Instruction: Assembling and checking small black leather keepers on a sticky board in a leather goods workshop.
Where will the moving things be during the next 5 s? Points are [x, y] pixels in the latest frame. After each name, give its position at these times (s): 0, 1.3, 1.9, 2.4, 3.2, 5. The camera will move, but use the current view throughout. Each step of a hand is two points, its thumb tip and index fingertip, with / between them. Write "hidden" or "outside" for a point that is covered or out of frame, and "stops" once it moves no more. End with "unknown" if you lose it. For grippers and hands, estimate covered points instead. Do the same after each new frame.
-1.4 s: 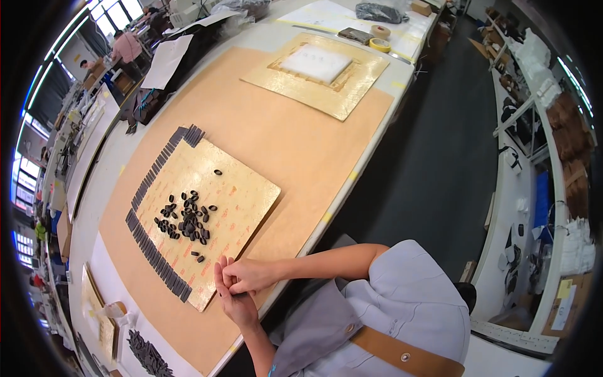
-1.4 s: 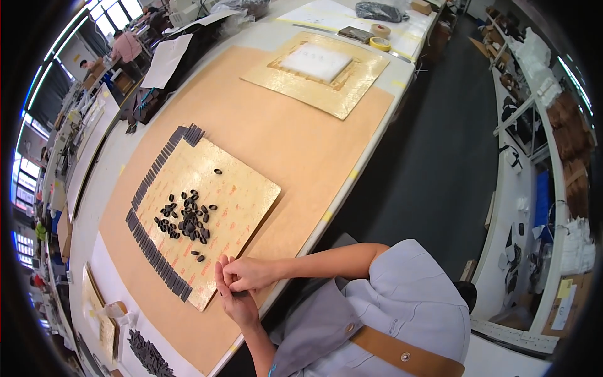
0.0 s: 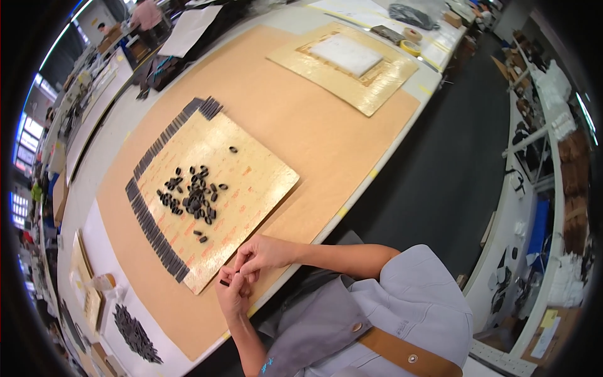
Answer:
black leather keeper: [236, 272] [260, 259] [259, 258] [259, 259] hidden [247, 259]
black leather keeper: [224, 283] [243, 266] [243, 265] hidden hidden hidden
left hand: [237, 273]/[235, 273] [257, 261]/[258, 265] [257, 261]/[258, 264] unknown
right hand: [243, 271]/[240, 271] [260, 254]/[261, 253] [260, 255]/[261, 251] [260, 256]/[261, 252] [244, 267]/[246, 263] [249, 261]/[246, 256]

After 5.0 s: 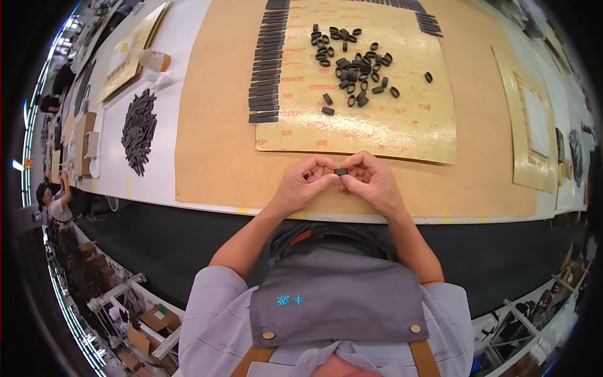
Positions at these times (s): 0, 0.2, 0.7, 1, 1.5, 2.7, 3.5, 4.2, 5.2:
black leather keeper: hidden hidden hidden [304, 177] [328, 155] [332, 181] [346, 181] stops
left hand: [333, 177]/[333, 168] [335, 180]/[335, 170] [314, 164]/[321, 158] [289, 151]/[315, 133] [308, 152]/[328, 153] [328, 181]/[327, 181] [342, 180]/[339, 187] stops
right hand: [343, 177]/[343, 169] [346, 178]/[343, 174] [337, 160]/[343, 163] [322, 169]/[329, 165] [344, 163]/[343, 163] [340, 182]/[339, 180] [353, 182]/[351, 179] stops

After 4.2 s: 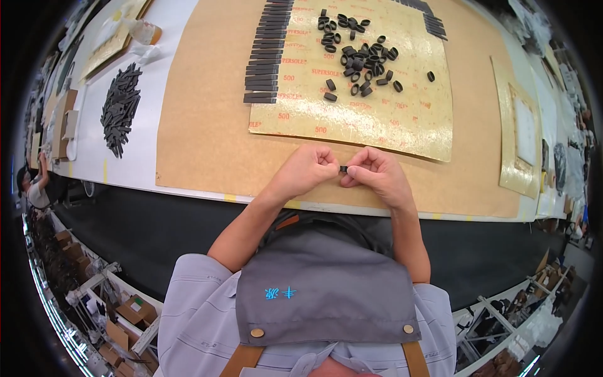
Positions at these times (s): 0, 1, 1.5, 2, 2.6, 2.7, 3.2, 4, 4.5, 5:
bunch of black leather strips: [435, 27] [435, 27] [435, 27] [435, 27] [435, 27] [435, 27] [435, 27] [435, 27] [443, 31] [449, 35]
left hand: [338, 166]/[332, 172] [337, 169]/[333, 174] [335, 173]/[332, 177] [338, 171]/[337, 165] [335, 173]/[338, 163] [333, 169]/[336, 157] [318, 158]/[316, 132] [323, 176]/[324, 164] [383, 175]/[390, 162] [412, 173]/[431, 156]
right hand: [351, 169]/[351, 168] [348, 168]/[351, 166] [355, 174]/[353, 172] [348, 166]/[348, 179] [354, 143]/[360, 152] [369, 109]/[372, 114] [429, 83]/[431, 83] [446, 33]/[445, 37] stops

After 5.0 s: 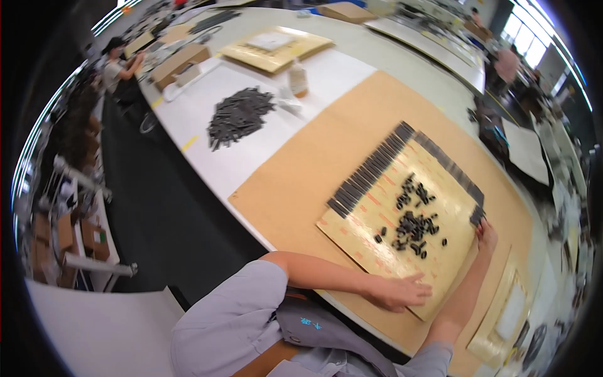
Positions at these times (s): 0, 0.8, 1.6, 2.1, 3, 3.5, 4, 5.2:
yellow sticky board: [407, 219] [407, 219] [407, 219] [407, 219] [407, 219] [392, 209] [404, 228] [406, 216]
bunch of black leather strips: [478, 217] [428, 245] [422, 231] [420, 235] [417, 237] [354, 281] [330, 275] [350, 266]
black leather keeper: hidden hidden hidden hidden hidden hidden [333, 290] [355, 280]
left hand: [399, 308]/[419, 301] [425, 230]/[431, 240] [415, 218]/[425, 230] [415, 221]/[423, 232] [419, 231]/[418, 241] [360, 272]/[359, 280] [336, 277]/[334, 284] [355, 269]/[355, 277]
right hand: [479, 213]/[478, 214] [425, 251]/[425, 249] [478, 209]/[477, 211] [473, 203]/[474, 203] [413, 248]/[418, 245] [448, 250]/[447, 255] [416, 291]/[408, 289] [401, 281]/[390, 280]

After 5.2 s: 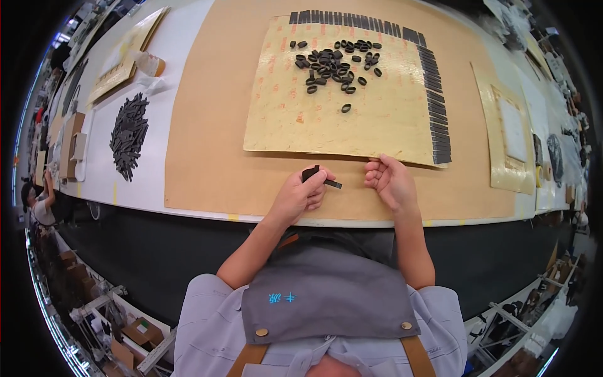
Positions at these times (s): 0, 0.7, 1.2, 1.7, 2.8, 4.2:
bunch of black leather strips: [310, 174] [235, 143] [242, 147] [232, 150] [316, 187] [326, 183]
black leather keeper: [333, 184] [374, 153] [377, 151] [374, 154] [342, 194] [344, 193]
left hand: [323, 172]/[330, 180] [245, 138]/[246, 145] [251, 145]/[251, 155] [245, 144]/[242, 155] [337, 192]/[334, 194] [339, 189]/[333, 196]
right hand: [385, 155]/[372, 160] [385, 157]/[383, 158] [387, 156]/[385, 158] [386, 160]/[384, 161] [344, 193]/[341, 190] [349, 190]/[351, 189]

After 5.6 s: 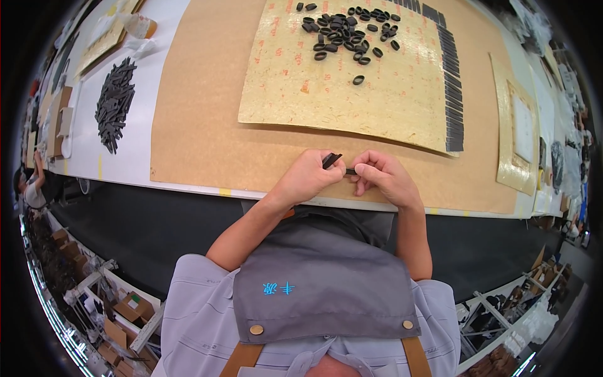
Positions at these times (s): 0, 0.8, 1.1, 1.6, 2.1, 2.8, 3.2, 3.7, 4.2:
bunch of black leather strips: [330, 160] [339, 161] [318, 139] [331, 128] [329, 144] [322, 155] stops
black leather keeper: [351, 172] [361, 98] [363, 67] stops
black leather keeper: hidden hidden hidden [352, 118] [348, 135] [348, 162] [352, 159] [346, 165] [345, 165]
left hand: [345, 169]/[340, 175] [351, 179]/[346, 177] [330, 134]/[343, 142] [341, 123]/[355, 122] [343, 140]/[346, 140] [344, 161]/[340, 167] [341, 160]/[337, 166] [341, 163]/[334, 169] [338, 164]/[334, 170]
right hand: [357, 166]/[355, 172] [353, 178]/[356, 190] [374, 98]/[378, 99] [355, 126]/[355, 131] [353, 135]/[355, 135] [354, 161]/[355, 159] [359, 163]/[352, 155] [355, 163]/[353, 161] [350, 162]/[354, 159]

